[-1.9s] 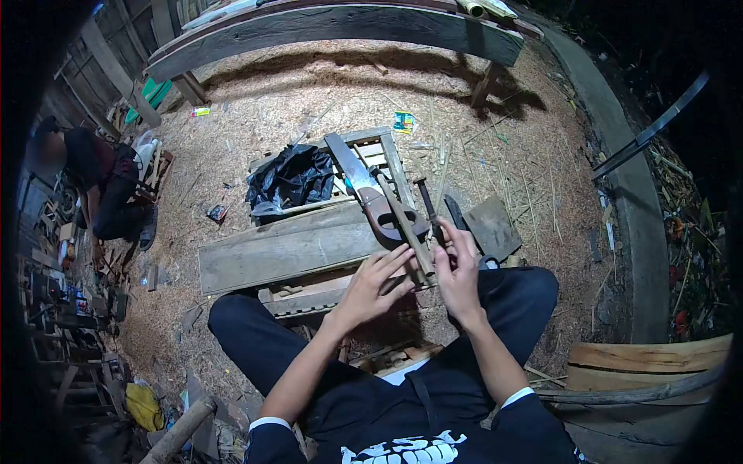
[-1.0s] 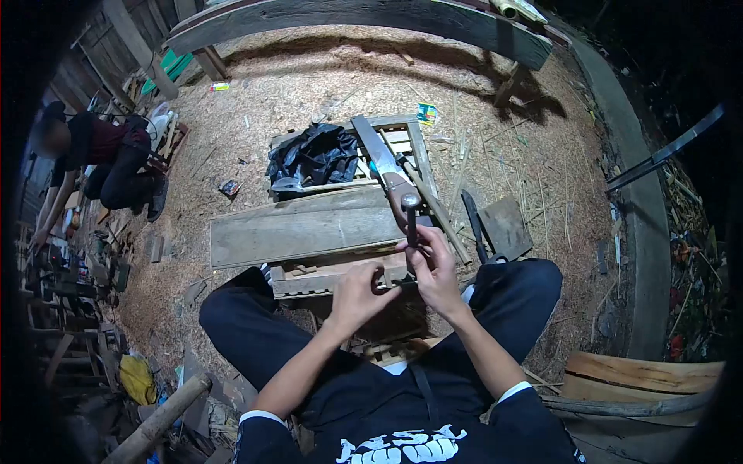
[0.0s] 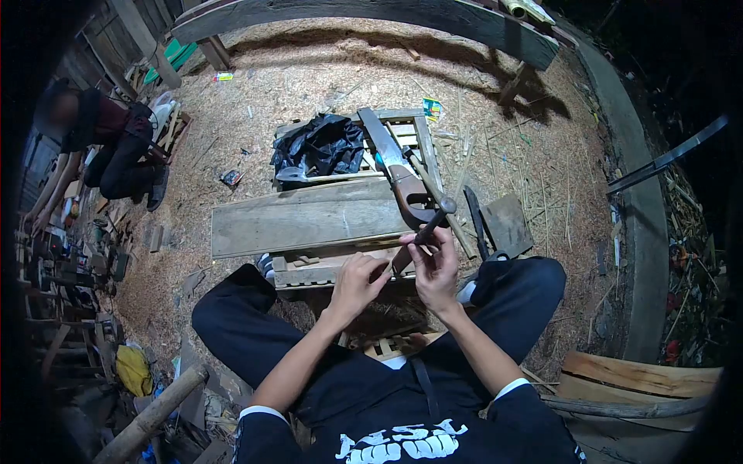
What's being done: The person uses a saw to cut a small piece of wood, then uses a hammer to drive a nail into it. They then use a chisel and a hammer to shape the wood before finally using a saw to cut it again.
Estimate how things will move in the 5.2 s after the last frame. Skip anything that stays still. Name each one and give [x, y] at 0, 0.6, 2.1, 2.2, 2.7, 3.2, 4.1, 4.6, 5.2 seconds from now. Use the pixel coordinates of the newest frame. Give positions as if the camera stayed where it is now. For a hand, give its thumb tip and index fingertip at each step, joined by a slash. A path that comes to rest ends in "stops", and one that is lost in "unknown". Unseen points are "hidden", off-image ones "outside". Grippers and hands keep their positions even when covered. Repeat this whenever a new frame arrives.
dark metal chisel: [420, 237] [420, 239] [433, 246] [430, 245] [428, 237] [426, 244] [430, 245] [426, 244] [434, 248]
wooden-handled hammer: [437, 195] [437, 195] [437, 195] [437, 195] [437, 195] [440, 194] [485, 215] [512, 260] [521, 268]
left hand: [389, 272]/[386, 260] [388, 273]/[388, 259] [389, 273]/[389, 257] [389, 273]/[389, 258] [421, 253]/[422, 208] [431, 248]/[440, 233] [429, 253]/[436, 237] [431, 250]/[438, 235] [435, 251]/[443, 235]
right hand: [412, 241]/[419, 225] [412, 241]/[419, 228] [420, 250]/[429, 234] [420, 250]/[429, 234] [417, 250]/[433, 235] [439, 245]/[454, 215] [475, 274]/[481, 258] [497, 271]/[500, 250] [510, 280]/[515, 251]

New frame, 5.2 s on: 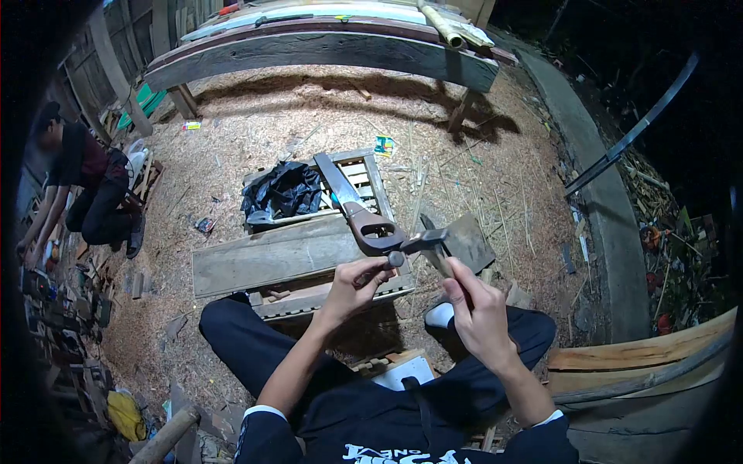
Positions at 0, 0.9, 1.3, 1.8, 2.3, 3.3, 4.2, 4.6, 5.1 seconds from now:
dark metal chisel: [384, 267] [378, 268] [376, 271] [370, 272] [364, 274] [359, 274] stops
wooden-handled hammer: [445, 264] [461, 264] [436, 265] [416, 271] [416, 271] [444, 270] [432, 273] [437, 259] [407, 275]
left hand: [386, 269]/[390, 254] [383, 271]/[388, 256] [381, 271]/[386, 260] [379, 273]/[383, 259] [373, 274]/[376, 260] [370, 275]/[370, 260] stops
right hand: [445, 280]/[447, 256] [456, 280]/[457, 249] [443, 277]/[442, 248] [432, 288]/[429, 257] [428, 286]/[431, 249] [435, 284]/[442, 247] [431, 291]/[429, 259] [439, 280]/[439, 241] [425, 291]/[419, 260]

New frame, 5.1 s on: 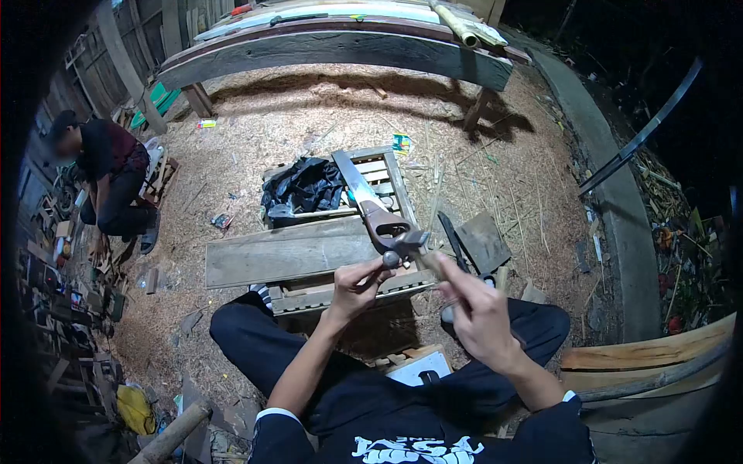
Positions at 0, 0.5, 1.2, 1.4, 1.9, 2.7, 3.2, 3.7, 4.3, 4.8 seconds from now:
dark metal chisel: [380, 270] [380, 271] [377, 270] [378, 269] [376, 271] [380, 268] [392, 254] [391, 245] [409, 239] [385, 253]
wooden-handled hammer: [431, 266] [432, 268] [492, 247] [429, 266] [422, 266] [408, 248] [429, 229] [445, 224] [446, 219] [415, 213]
small wood piece: hidden hidden hidden hidden hidden hidden hidden [352, 272] [338, 257] [345, 253]
left hand: [390, 273]/[391, 255] [389, 272]/[391, 255] [385, 273]/[388, 254] [385, 278]/[388, 260] [385, 274]/[387, 256] [378, 291]/[372, 262] [363, 294]/[360, 284] [351, 278]/[347, 269] [335, 258]/[334, 252] [346, 259]/[343, 246]
right hand: [448, 282]/[443, 251] [448, 288]/[443, 252] [480, 269]/[487, 226] [440, 285]/[436, 248] [434, 287]/[432, 253] [387, 260]/[391, 248] [406, 238]/[409, 228] [416, 231]/[417, 227] [423, 218]/[422, 215] [398, 215]/[396, 219]

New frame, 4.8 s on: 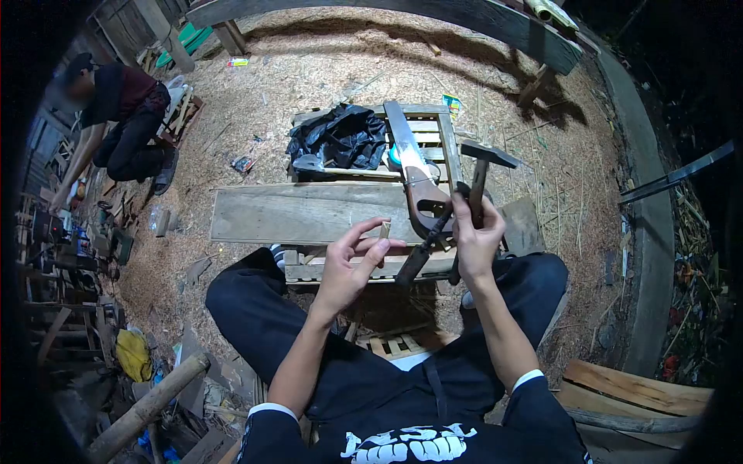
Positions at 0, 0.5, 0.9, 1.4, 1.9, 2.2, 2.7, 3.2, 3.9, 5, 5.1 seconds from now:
dark metal chisel: [432, 237] [410, 241] [409, 237] [411, 234] [425, 230] [421, 231] [421, 233] [417, 237] [415, 239] [398, 234] [398, 234]
wooden-handled hammer: [477, 195] [431, 191] [425, 191] [430, 190] [450, 177] [439, 179] [439, 181] [427, 183] [411, 192] [415, 177] [417, 182]
left hand: [385, 240]/[383, 220] [378, 233]/[388, 215] [384, 237]/[386, 215] [383, 246]/[388, 231] [382, 241]/[382, 224] [382, 229]/[380, 214] [387, 227]/[387, 222] [381, 223]/[391, 225] [370, 221]/[380, 221] [376, 228]/[372, 219] [374, 232]/[371, 227]
right hand: [456, 194]/[452, 197] [419, 195]/[425, 188] [416, 193]/[421, 183] [418, 192]/[424, 182] [438, 178]/[443, 175] [428, 182]/[436, 172] [433, 183]/[445, 166] [418, 199]/[433, 166] [414, 198]/[419, 160] [417, 186]/[417, 164] [418, 188]/[417, 168]

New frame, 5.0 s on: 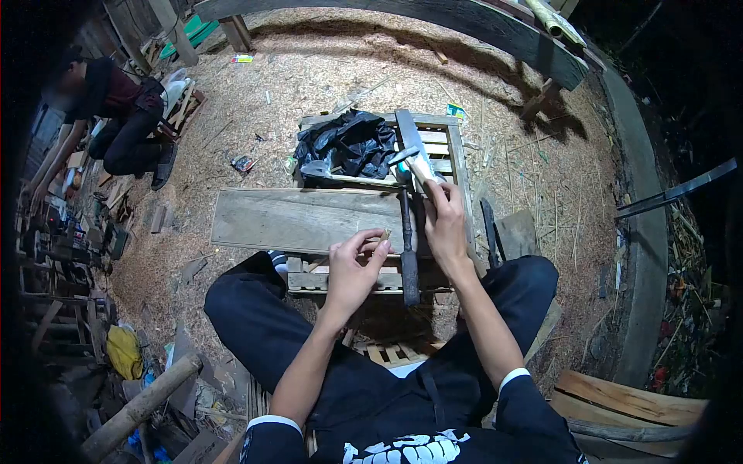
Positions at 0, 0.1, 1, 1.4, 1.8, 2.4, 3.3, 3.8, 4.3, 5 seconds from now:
dark metal chisel: [407, 247] [407, 247] [434, 251] [469, 253] [470, 259] [462, 258] [447, 264] [445, 257] stops
wooden-handled hammer: [426, 190] [427, 194] [424, 213] [476, 210] [478, 218] [472, 218] [453, 231] [519, 262] [596, 273] [591, 275]
left hand: [387, 241]/[383, 230] [383, 244]/[379, 238] [397, 280]/[392, 276] [401, 279]/[398, 260] [408, 286]/[407, 271] [409, 284]/[411, 271] [437, 280]/[440, 254] [432, 272]/[444, 248] [429, 274]/[445, 249] [424, 273]/[439, 246]
right hand: [427, 199]/[428, 177] [428, 201]/[427, 180] [435, 216]/[440, 215] [487, 220]/[484, 221] [489, 232]/[486, 229] [478, 231]/[477, 230] [450, 247]/[460, 246] [532, 271]/[531, 247] [586, 294]/[598, 260] [585, 294]/[601, 255]

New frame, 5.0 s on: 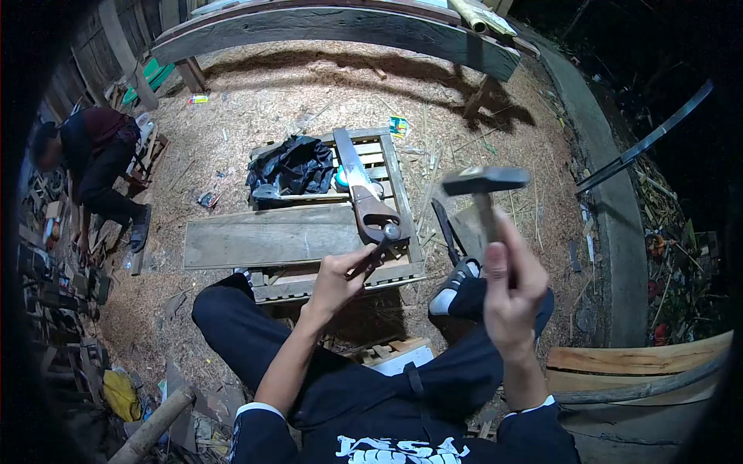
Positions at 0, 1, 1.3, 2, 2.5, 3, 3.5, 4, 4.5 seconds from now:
dark metal chisel: [378, 249] [385, 252] [378, 250] [380, 252] [388, 255] [377, 246] [371, 252] [362, 255] [368, 253]
wooden-handled hammer: [490, 223] [476, 218] [448, 232] [436, 237] [457, 243] [442, 251] [405, 222] [370, 209] [369, 212]
left hand: [366, 266]/[373, 239] [369, 266]/[378, 243] [370, 262]/[374, 240] [364, 269]/[374, 244] [372, 270]/[380, 247] [366, 268]/[371, 243] [361, 264]/[366, 241] stops
right hand: [489, 241]/[495, 203] [478, 240]/[483, 201] [458, 247]/[460, 213] [445, 256]/[443, 221] [460, 262]/[467, 223] [458, 273]/[455, 236] [407, 234]/[409, 205] [378, 218]/[373, 191] [404, 199]/[376, 190]

